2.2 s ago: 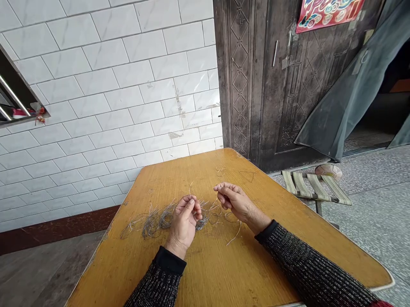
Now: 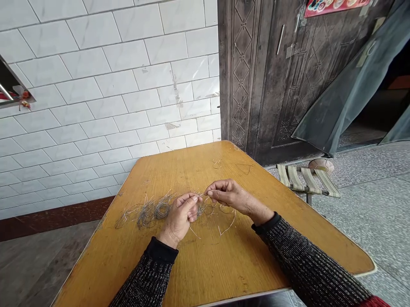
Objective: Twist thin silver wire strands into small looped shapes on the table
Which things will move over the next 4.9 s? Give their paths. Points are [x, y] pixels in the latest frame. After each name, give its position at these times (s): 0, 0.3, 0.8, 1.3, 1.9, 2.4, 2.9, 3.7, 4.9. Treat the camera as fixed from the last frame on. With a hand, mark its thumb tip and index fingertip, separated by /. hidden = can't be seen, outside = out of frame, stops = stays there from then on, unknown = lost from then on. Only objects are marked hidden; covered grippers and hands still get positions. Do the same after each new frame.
thin silver wire strand: [205, 195] [204, 196] [205, 197] [207, 203] [208, 199] [208, 197] [209, 197] [203, 200] [212, 200]
left hand: [198, 198]/[201, 202] [200, 199]/[202, 203] [196, 202]/[201, 203] [205, 215]/[206, 212] [208, 205]/[206, 209] [206, 205]/[206, 206] [207, 207]/[208, 207] [204, 203]/[203, 205] [211, 208]/[214, 210]
right hand: [207, 193]/[206, 198] [206, 196]/[206, 200] [206, 195]/[208, 199] [211, 201]/[211, 207] [210, 195]/[212, 203] [210, 193]/[211, 199] [211, 192]/[212, 198] [202, 196]/[198, 197] [211, 186]/[211, 186]

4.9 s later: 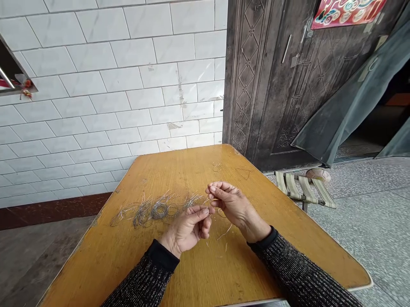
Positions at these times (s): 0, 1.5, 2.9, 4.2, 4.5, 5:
thin silver wire strand: [211, 203] [222, 209] [234, 204] [232, 202] [234, 206] [231, 210]
left hand: [211, 211]/[213, 213] [222, 223]/[224, 224] [228, 231]/[230, 235] [223, 226]/[232, 226] [216, 213]/[226, 217] [207, 205]/[216, 220]
right hand: [212, 189]/[211, 189] [223, 178]/[221, 180] [243, 165]/[242, 166] [231, 171]/[230, 173] [231, 171]/[228, 173] [226, 174]/[223, 176]

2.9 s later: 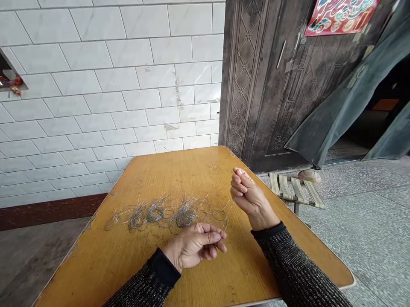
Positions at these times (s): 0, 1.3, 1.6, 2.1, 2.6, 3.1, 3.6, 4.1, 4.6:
thin silver wire strand: [229, 209] [227, 207] [229, 211] [227, 215] [224, 213] [212, 200] [210, 209] [205, 206] [199, 205]
left hand: [223, 235]/[225, 239] [218, 232]/[227, 231] [211, 218]/[221, 222] [203, 210]/[212, 225] [201, 207]/[203, 221] [206, 212]/[209, 227] [212, 214]/[214, 213] [205, 210]/[204, 213] [197, 205]/[196, 207]
right hand: [238, 171]/[237, 171] [227, 176]/[225, 177] [226, 176]/[224, 178] [221, 179]/[219, 181] [224, 178]/[222, 179] [216, 182]/[214, 185] [203, 193]/[201, 196] [201, 197]/[202, 194] [201, 199]/[200, 196]

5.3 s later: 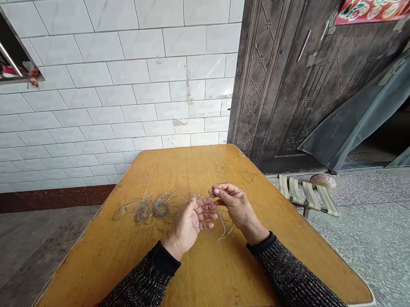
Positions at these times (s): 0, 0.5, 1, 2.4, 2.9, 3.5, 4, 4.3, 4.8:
thin silver wire strand: [215, 203] [202, 204] [203, 205] [204, 208] [203, 207] [206, 203] [205, 203] [204, 202] [202, 206]
left hand: [198, 197]/[211, 202] [195, 195]/[198, 199] [197, 197]/[195, 192] [196, 198]/[197, 201] [194, 199]/[196, 203] [189, 191]/[201, 201] [194, 193]/[201, 203] [197, 197]/[201, 201] [194, 197]/[195, 198]
right hand: [215, 190]/[214, 190] [204, 201]/[202, 202] [208, 208]/[210, 213] [207, 208]/[208, 212] [206, 208]/[207, 194] [209, 200]/[209, 195] [208, 201]/[208, 197] [206, 203]/[207, 209] [208, 210]/[207, 216]

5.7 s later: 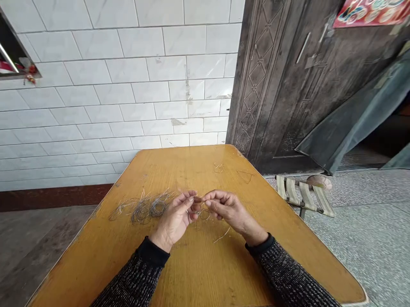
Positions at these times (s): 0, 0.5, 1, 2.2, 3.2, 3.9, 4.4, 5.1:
thin silver wire strand: [202, 200] [199, 199] [195, 208] [199, 201] [209, 204] [207, 201] [200, 199] [201, 202]
left hand: [195, 198]/[195, 194] [192, 196]/[193, 196] [185, 191]/[187, 193] [197, 200]/[200, 192] [204, 205]/[205, 201] [201, 202]/[202, 204] [198, 202]/[201, 198] [200, 204]/[204, 208]
right hand: [207, 201]/[205, 203] [209, 199]/[203, 198] [199, 217]/[198, 221] [206, 204]/[198, 203] [211, 198]/[207, 196] [211, 193]/[209, 191] [211, 202]/[201, 198] [212, 204]/[201, 201]

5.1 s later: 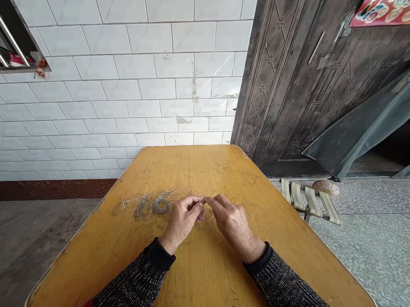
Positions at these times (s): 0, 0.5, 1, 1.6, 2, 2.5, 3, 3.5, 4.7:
thin silver wire strand: [204, 201] [205, 206] [215, 213] [210, 218] [212, 219] [212, 220] [214, 221] [214, 216] [207, 208]
left hand: [204, 203]/[207, 207] [199, 202]/[200, 211] [206, 210]/[206, 219] [209, 224]/[204, 229] [210, 225]/[205, 231] [211, 225]/[207, 229] [213, 222]/[210, 228] [212, 220]/[208, 227] [208, 205]/[206, 213]
right hand: [215, 204]/[205, 200] [212, 201]/[207, 193] [222, 190]/[215, 187] [217, 210]/[205, 216] [217, 210]/[205, 216] [219, 212]/[207, 220] [217, 210]/[204, 206] [215, 206]/[217, 209] [209, 206]/[210, 214]

